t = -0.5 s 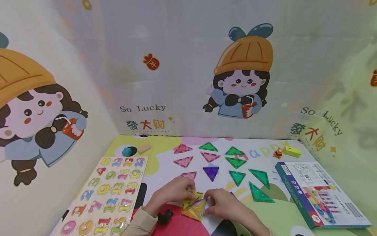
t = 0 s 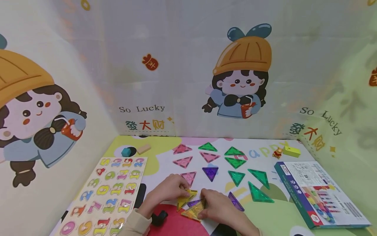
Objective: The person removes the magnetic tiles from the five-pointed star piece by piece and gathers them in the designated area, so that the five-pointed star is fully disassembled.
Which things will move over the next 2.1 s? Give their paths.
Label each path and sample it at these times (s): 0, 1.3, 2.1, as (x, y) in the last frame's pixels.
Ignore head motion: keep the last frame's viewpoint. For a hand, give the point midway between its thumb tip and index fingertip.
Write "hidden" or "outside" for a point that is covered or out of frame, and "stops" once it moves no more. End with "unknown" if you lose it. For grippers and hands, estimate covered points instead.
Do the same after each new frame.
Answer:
yellow triangular magnetic tile: (185, 199) (156, 173) (156, 173)
purple triangular magnetic tile: (194, 205) (195, 205) (201, 215)
left hand: (189, 197) (197, 215) (196, 213)

